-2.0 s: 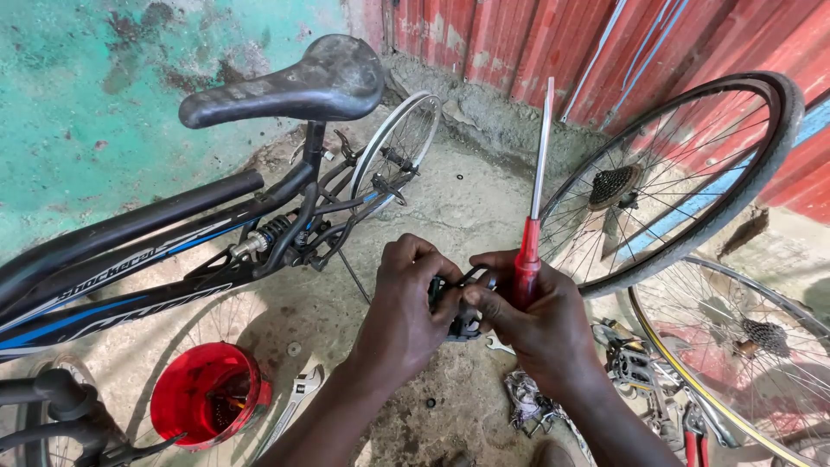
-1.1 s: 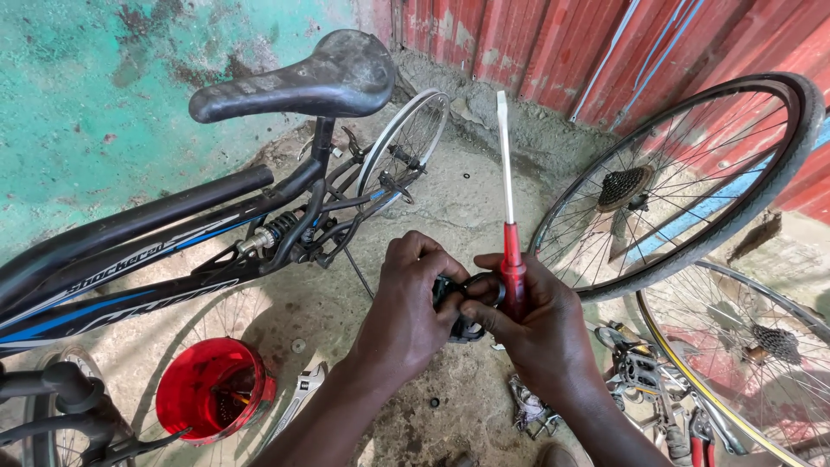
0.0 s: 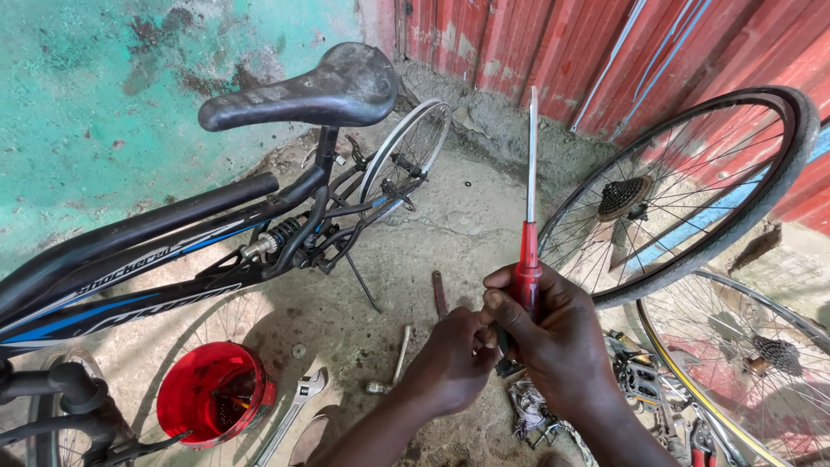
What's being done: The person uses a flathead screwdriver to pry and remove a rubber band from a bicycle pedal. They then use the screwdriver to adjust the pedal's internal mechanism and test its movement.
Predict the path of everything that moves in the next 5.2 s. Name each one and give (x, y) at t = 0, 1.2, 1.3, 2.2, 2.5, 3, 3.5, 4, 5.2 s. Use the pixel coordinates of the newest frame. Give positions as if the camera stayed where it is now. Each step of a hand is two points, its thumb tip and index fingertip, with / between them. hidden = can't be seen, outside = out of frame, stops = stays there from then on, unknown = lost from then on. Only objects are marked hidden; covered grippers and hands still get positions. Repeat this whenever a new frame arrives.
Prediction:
red-handled flathead screwdriver: (530, 221) (517, 234) (527, 235) (563, 224) (569, 219) (615, 289) (606, 329) (569, 281) (459, 348)
black bicycle pedals bound with a strap: (493, 348) (467, 322) (461, 307) (470, 323) (471, 309) (457, 284) (461, 291) (464, 295) (470, 281)
left hand: (491, 354)/(492, 357) (450, 316)/(445, 319) (446, 304)/(444, 302) (462, 315)/(462, 305) (468, 311)/(466, 312) (473, 302)/(469, 295) (476, 302)/(474, 300) (472, 305)/(470, 301) (461, 300)/(463, 298)
right hand: (491, 302)/(486, 286) (487, 319)/(479, 280) (488, 318)/(481, 275) (505, 295)/(508, 279) (503, 300)/(509, 292) (499, 308)/(513, 308) (501, 309)/(523, 318) (498, 301)/(511, 300) (472, 331)/(489, 327)

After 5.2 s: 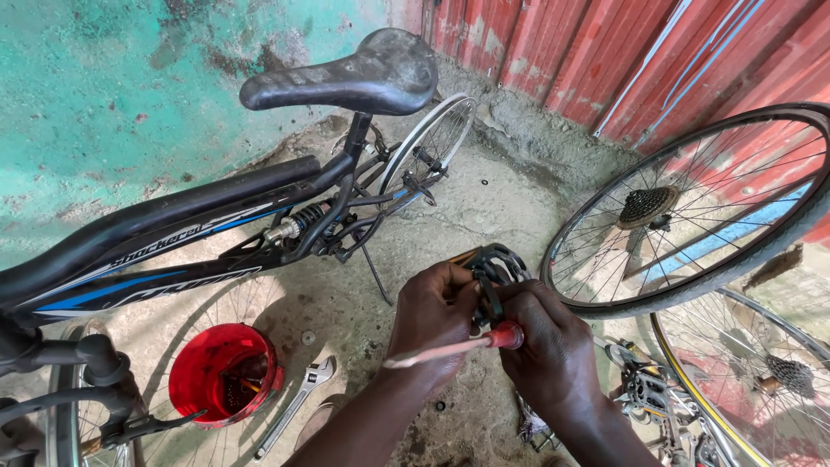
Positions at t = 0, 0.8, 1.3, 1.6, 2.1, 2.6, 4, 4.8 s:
red-handled flathead screwdriver: (477, 344) (513, 281) (534, 312) (493, 348) (584, 251) (563, 287) (587, 263) (519, 332)
black bicycle pedals bound with a strap: (492, 276) (487, 294) (474, 281) (473, 276) (470, 274) (475, 284) stops
left hand: (481, 295)/(483, 293) (487, 310)/(486, 306) (488, 303)/(486, 308) (488, 300)/(485, 301) (487, 297)/(485, 301) (493, 302)/(493, 301) (500, 302)/(495, 303) (501, 303)/(495, 304)
right hand: (491, 327)/(510, 325) (499, 300)/(515, 316) (506, 304)/(524, 315) (497, 320)/(522, 329) (513, 298)/(526, 289) (513, 299)/(527, 297) (523, 299)/(533, 284) (506, 312)/(529, 302)

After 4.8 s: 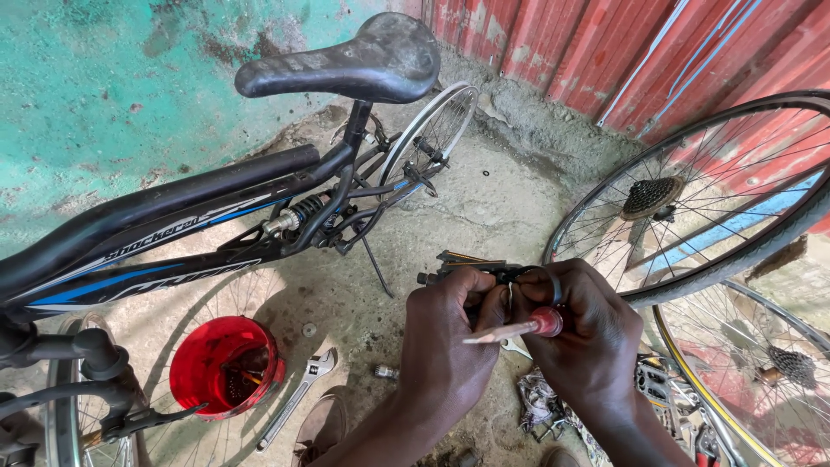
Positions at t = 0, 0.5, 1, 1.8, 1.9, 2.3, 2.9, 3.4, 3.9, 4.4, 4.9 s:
red-handled flathead screwdriver: (523, 328) (475, 355) (552, 275) (574, 254) (541, 268) (548, 256) (564, 263) (597, 283) (546, 353) (532, 286) (601, 293)
black bicycle pedals bound with a strap: (480, 275) (478, 274) (475, 271) (507, 336) (502, 349) (489, 344) (495, 353) (498, 366) (490, 363) (487, 374) (493, 399)
left hand: (504, 298)/(498, 299) (499, 301)/(501, 295) (499, 299)/(496, 305) (500, 313)/(496, 301) (510, 317)/(500, 296) (487, 303)/(488, 302) (495, 303)/(493, 307) (495, 310)/(496, 323) (487, 318)/(488, 325) (485, 320)/(477, 343) (487, 341)/(475, 365)
right hand: (509, 307)/(533, 297) (507, 323)/(531, 316) (525, 296)/(535, 291) (513, 309)/(516, 297) (500, 319)/(504, 314) (512, 318)/(517, 308) (514, 311)/(516, 300) (515, 329)/(525, 315) (519, 339)/(522, 351) (500, 334)/(498, 326) (514, 351)/(515, 334)

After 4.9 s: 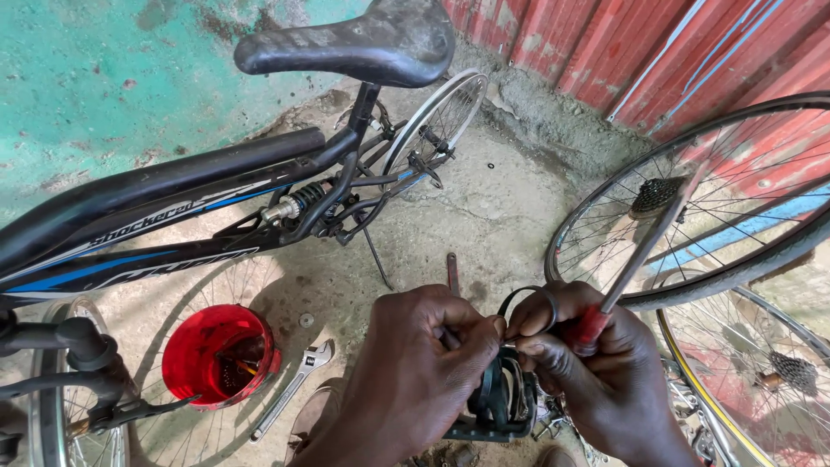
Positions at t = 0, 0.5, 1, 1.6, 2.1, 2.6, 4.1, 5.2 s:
red-handled flathead screwdriver: (615, 291) (582, 284) (590, 272) (594, 281) (579, 269) (627, 264) (475, 363) (503, 271)
black bicycle pedals bound with a strap: (499, 396) (491, 380) (471, 327) (471, 303) (439, 265) (458, 276) (464, 336) (459, 320)
left hand: (494, 336)/(482, 361) (479, 362)/(482, 345) (468, 321)/(468, 325) (482, 284)/(464, 305) (477, 289)/(433, 301) (483, 315)/(442, 317) (493, 349)/(460, 354) (465, 346)/(454, 348)
right hand: (522, 347)/(524, 330) (510, 340)/(506, 325) (518, 323)/(516, 308) (523, 343)/(526, 324) (534, 341)/(529, 324) (633, 271)/(589, 264) (508, 366)/(489, 345) (492, 346)/(496, 358)

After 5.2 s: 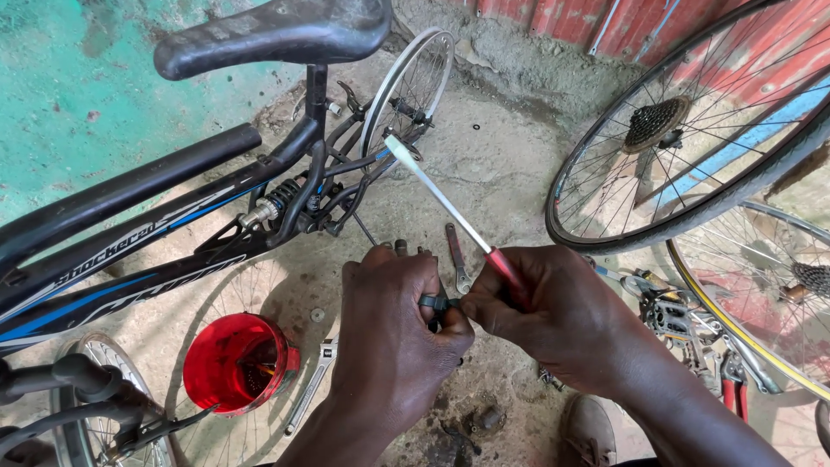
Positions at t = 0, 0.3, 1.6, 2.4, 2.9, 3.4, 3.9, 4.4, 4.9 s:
red-handled flathead screwdriver: (475, 239) (491, 227) (458, 252) (483, 235) (480, 239) (475, 246) (494, 231) (493, 229) (480, 244)
black bicycle pedals bound with a strap: (436, 296) (441, 286) (413, 257) (448, 278) (449, 281) (445, 276) (455, 301) (464, 313) (462, 319)
left hand: (448, 321)/(432, 326) (452, 323)/(428, 321) (460, 297)/(458, 294) (463, 317)/(447, 310) (464, 319)/(447, 312) (477, 314)/(461, 301) (469, 320)/(459, 305) (455, 308)/(459, 292) (455, 321)/(460, 321)
right hand: (474, 317)/(479, 328) (491, 321)/(492, 326) (473, 320)/(490, 329) (481, 313)/(485, 321) (483, 315)/(483, 326) (480, 321)/(484, 325) (486, 313)/(487, 313) (486, 311)/(493, 314) (501, 313)/(514, 323)

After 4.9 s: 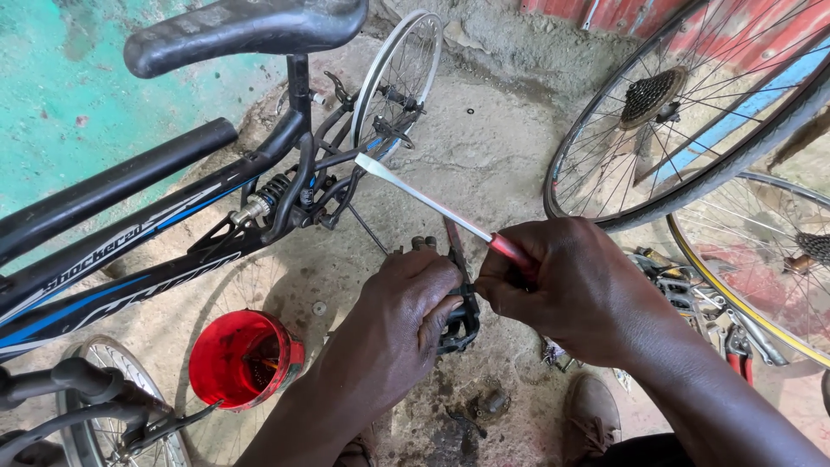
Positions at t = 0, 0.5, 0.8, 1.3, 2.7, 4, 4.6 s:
red-handled flathead screwdriver: (472, 228) (452, 248) (464, 235) (484, 219) (466, 261) (461, 246) (454, 251)
black bicycle pedals bound with a strap: (455, 305) (457, 303) (451, 294) (451, 293) (451, 335) (452, 316) (453, 316)
left hand: (448, 307)/(452, 308) (443, 310)/(457, 301) (443, 312)/(455, 304) (445, 301)/(447, 287) (448, 327)/(453, 320) (438, 314)/(440, 310) (443, 316)/(446, 302)
right hand: (495, 298)/(508, 307) (494, 297)/(504, 305) (491, 297)/(501, 307) (486, 299)/(493, 304) (491, 298)/(488, 292) (489, 312)/(484, 304) (484, 310)/(488, 305)

